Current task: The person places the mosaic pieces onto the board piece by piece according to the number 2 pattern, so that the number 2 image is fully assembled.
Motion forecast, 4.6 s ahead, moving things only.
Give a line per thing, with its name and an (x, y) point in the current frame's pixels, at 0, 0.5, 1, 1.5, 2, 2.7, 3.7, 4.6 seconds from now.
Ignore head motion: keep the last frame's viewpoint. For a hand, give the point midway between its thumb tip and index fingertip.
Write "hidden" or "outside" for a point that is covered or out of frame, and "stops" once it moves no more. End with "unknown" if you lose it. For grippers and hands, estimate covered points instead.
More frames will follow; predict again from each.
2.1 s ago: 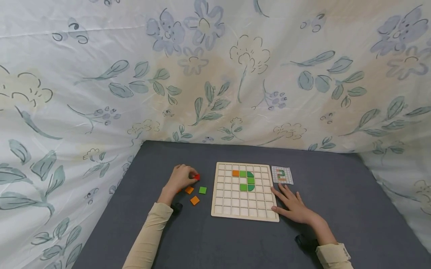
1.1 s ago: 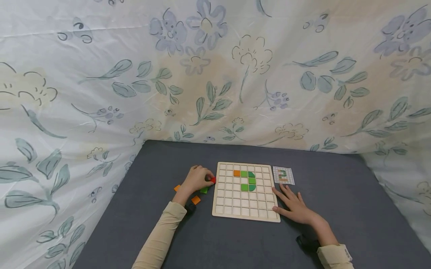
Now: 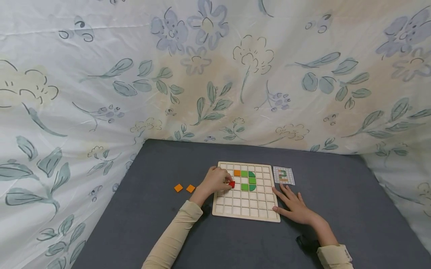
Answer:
left hand: (233, 185) (236, 187) (236, 189) (237, 190) (233, 187) (220, 185) (208, 187) (206, 192)

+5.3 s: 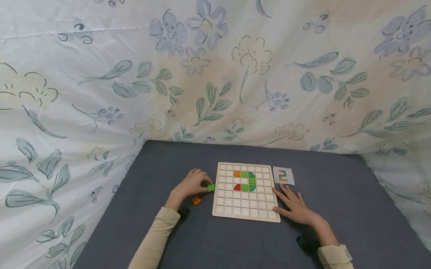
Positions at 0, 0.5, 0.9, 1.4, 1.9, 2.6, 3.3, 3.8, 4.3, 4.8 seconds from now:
green square mosaic piece: (211, 188) (220, 188) (226, 189) (233, 192) (236, 193) stops
left hand: (213, 190) (222, 190) (229, 192) (235, 194) (238, 194) (240, 197) (232, 194) (222, 191) (213, 188) (204, 188)

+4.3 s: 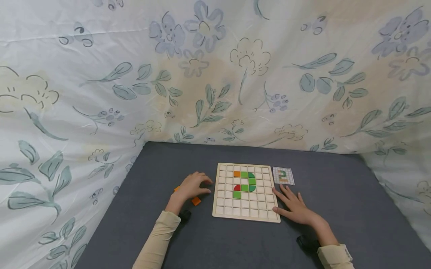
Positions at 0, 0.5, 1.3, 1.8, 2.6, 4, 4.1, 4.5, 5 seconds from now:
orange square mosaic piece: (176, 189) (176, 189) (176, 189) (176, 189) (181, 189) (213, 190) (215, 190) (223, 192) (232, 197)
left hand: (213, 189) (204, 189) (191, 190) (183, 192) (184, 191) (217, 192) (219, 193) (227, 194) (236, 200)

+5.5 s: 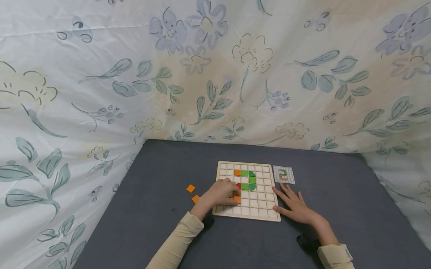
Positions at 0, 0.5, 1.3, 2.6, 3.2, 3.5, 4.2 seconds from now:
left hand: (241, 202) (241, 203) (230, 198) (200, 189) (194, 191) (194, 191) (202, 191)

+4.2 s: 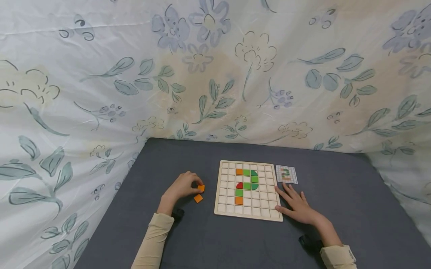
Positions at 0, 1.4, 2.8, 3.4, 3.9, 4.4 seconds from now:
orange square mosaic piece: (201, 188) (228, 194) (247, 201) stops
left hand: (203, 190) (232, 197) (251, 204) (250, 204) (240, 200) (228, 197)

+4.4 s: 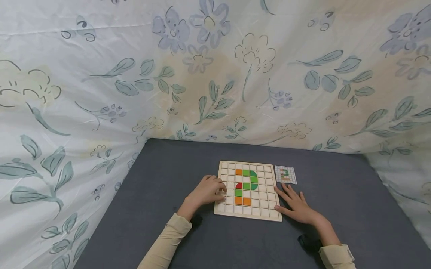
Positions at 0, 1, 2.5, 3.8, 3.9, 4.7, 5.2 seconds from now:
orange square mosaic piece: (197, 198) (197, 198) (201, 196) (230, 196) (233, 196) (245, 200) (253, 201)
left hand: (227, 197) (206, 197) (202, 198) (231, 198) (234, 198) (246, 203) (255, 204)

